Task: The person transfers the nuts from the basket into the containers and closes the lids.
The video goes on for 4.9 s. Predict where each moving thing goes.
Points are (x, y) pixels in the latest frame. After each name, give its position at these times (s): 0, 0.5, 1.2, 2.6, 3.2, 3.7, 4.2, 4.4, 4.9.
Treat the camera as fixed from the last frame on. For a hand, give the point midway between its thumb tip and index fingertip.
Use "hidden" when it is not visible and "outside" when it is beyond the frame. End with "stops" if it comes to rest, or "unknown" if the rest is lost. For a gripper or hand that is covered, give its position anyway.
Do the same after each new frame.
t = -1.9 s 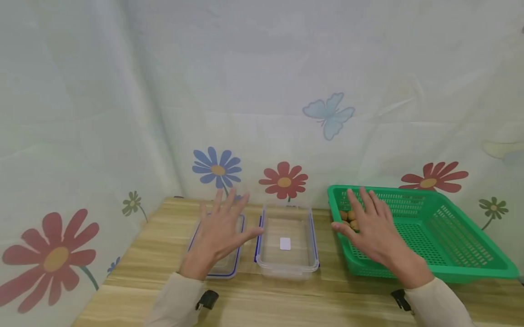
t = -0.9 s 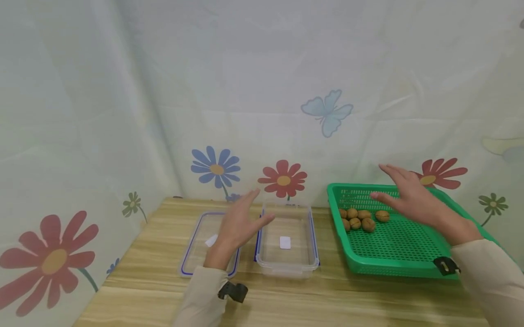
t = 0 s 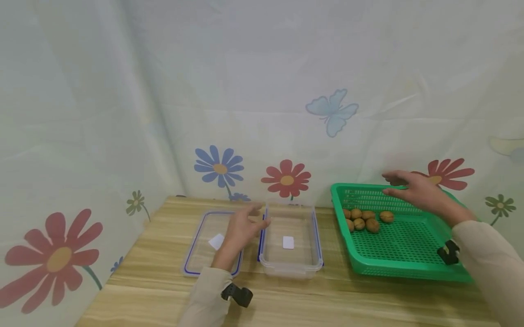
light brown walnut: (386, 217) (386, 217) (386, 217) (386, 217) (386, 220) (382, 208) (371, 193) (365, 191) (353, 187)
right hand: (374, 183) (376, 190) (376, 199) (379, 214) (378, 216) (374, 204) (365, 192) (359, 189) (348, 187)

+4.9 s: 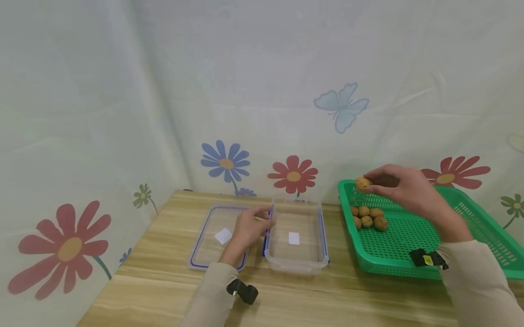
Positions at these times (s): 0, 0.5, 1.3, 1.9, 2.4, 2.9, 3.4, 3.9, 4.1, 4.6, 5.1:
light brown walnut: (363, 184) (345, 193) (313, 206) (293, 221) (286, 233) (282, 242) (278, 249) (276, 252) (275, 253) (277, 254) (279, 259)
right hand: (357, 184) (341, 194) (311, 205) (289, 219) (281, 230) (277, 238) (272, 245) (272, 247) (272, 249) (273, 249) (283, 233)

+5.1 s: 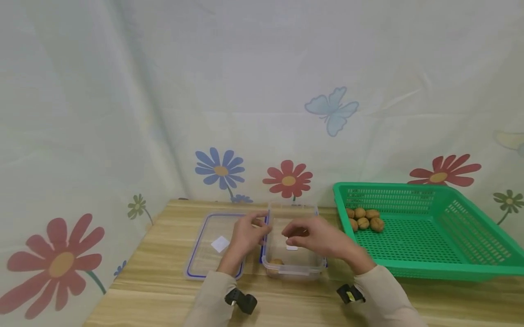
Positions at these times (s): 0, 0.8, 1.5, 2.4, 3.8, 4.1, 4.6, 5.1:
round brown walnut: (377, 224) (377, 224) (377, 224) (377, 224) (375, 222) (375, 214) (369, 197) (359, 193)
right hand: (279, 237) (325, 198) (352, 188) (366, 211) (367, 218) (366, 210) (361, 196) (354, 190)

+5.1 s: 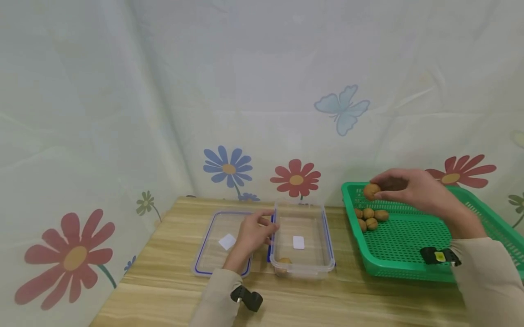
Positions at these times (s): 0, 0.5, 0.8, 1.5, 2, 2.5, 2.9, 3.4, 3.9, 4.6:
round brown walnut: (372, 192) (354, 203) (345, 213) (316, 233) (304, 247) (301, 255) (299, 258) stops
right hand: (365, 190) (347, 201) (338, 211) (312, 228) (298, 242) (294, 250) (293, 254) (293, 256) stops

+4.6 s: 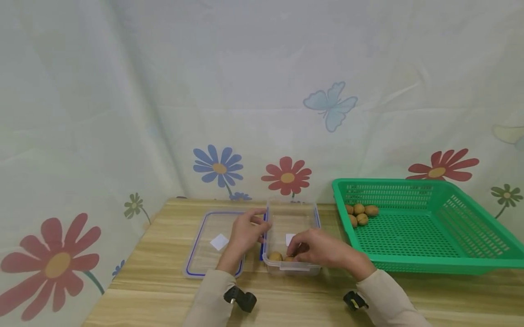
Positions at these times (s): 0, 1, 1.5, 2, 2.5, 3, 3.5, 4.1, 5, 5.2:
right hand: (285, 256) (296, 232) (321, 206) (339, 188) (345, 185) (348, 192) (353, 197) (357, 201) (362, 205) (362, 208)

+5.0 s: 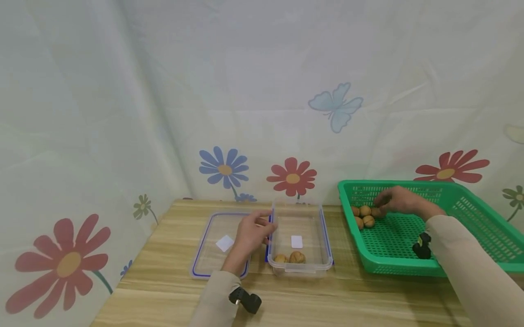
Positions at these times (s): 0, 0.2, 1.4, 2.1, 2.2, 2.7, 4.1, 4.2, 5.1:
oval brown walnut: (377, 213) (378, 212) (378, 215) (374, 198) (371, 195) (355, 185) (321, 222) (319, 226) (310, 255)
right hand: (368, 207) (369, 209) (371, 211) (366, 196) (363, 193) (348, 185) (315, 220) (313, 224) (303, 250)

